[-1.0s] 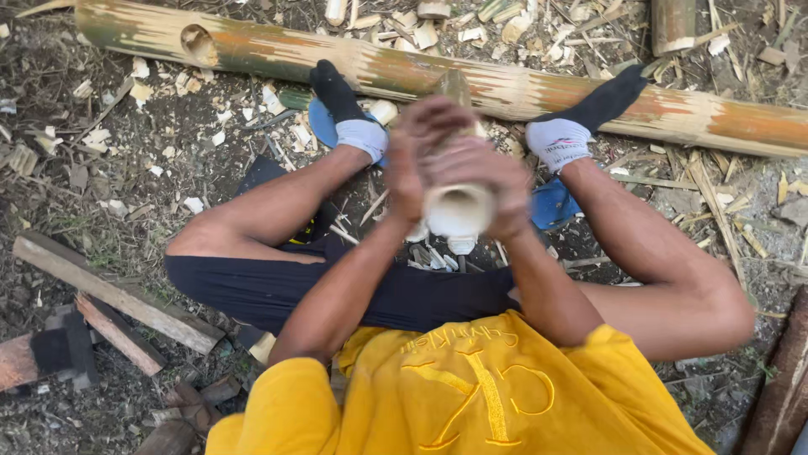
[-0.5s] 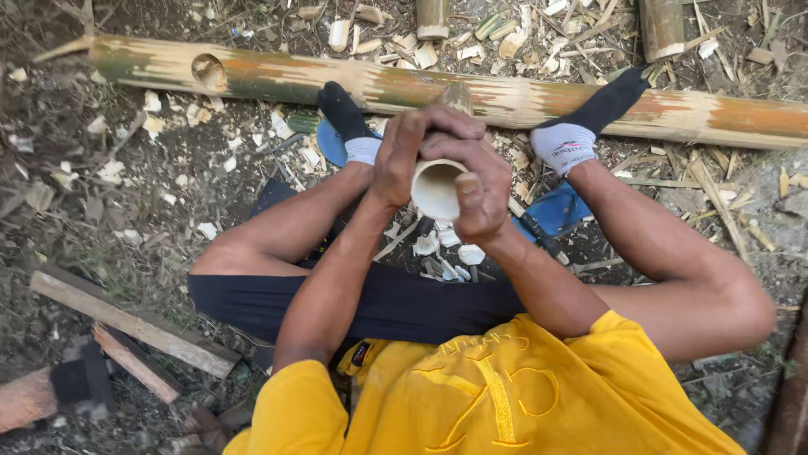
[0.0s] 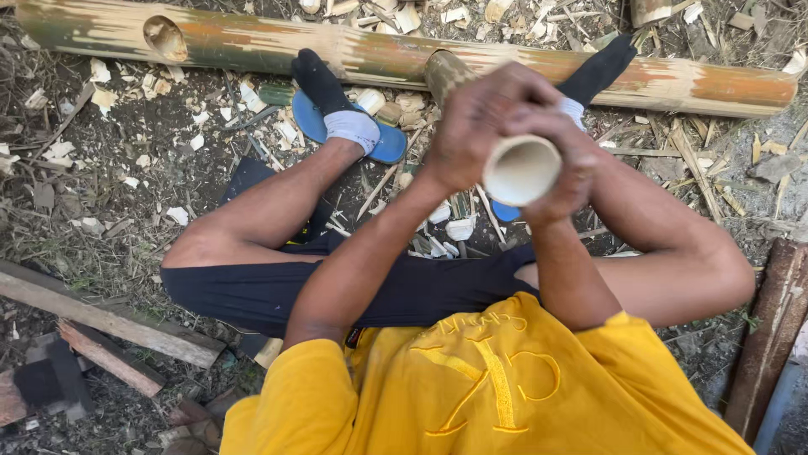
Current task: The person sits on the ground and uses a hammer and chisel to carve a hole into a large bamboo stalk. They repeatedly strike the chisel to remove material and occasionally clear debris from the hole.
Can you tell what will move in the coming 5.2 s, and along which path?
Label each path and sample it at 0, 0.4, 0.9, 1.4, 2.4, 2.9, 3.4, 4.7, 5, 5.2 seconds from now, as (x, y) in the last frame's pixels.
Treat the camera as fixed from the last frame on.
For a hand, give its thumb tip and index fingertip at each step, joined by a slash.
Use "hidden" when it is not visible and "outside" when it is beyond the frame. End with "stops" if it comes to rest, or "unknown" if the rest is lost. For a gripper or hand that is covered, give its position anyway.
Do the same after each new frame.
short hollow bamboo tube: (490, 124) (496, 124) (481, 77) outside (461, 19) hidden hidden hidden hidden hidden
long bamboo stalk with carved holes: (410, 62) (410, 62) (410, 62) (414, 70) (454, 104) (389, 113) (368, 101) (357, 99) stops
claw hammer with black grip: hidden hidden hidden (495, 224) (495, 224) (495, 224) (482, 216) (504, 179) stops
yellow pencil: hidden hidden hidden hidden hidden hidden hidden (456, 177) (461, 176) (482, 176)
left hand: (501, 88)/(530, 95) (464, 99)/(460, 85) (486, 52)/outside (443, 83)/(440, 57) (412, 94)/(432, 77) (283, 95)/(290, 76) (413, 137)/(416, 77) stops
right hand: (591, 166)/(521, 135) (548, 218)/(499, 183) (460, 152)/(486, 119) (460, 1)/outside (564, 159)/(591, 111) (533, 152)/(538, 103) (470, 169)/(475, 164) (452, 193)/(465, 191) (452, 193)/(460, 191) (468, 171)/(475, 171)

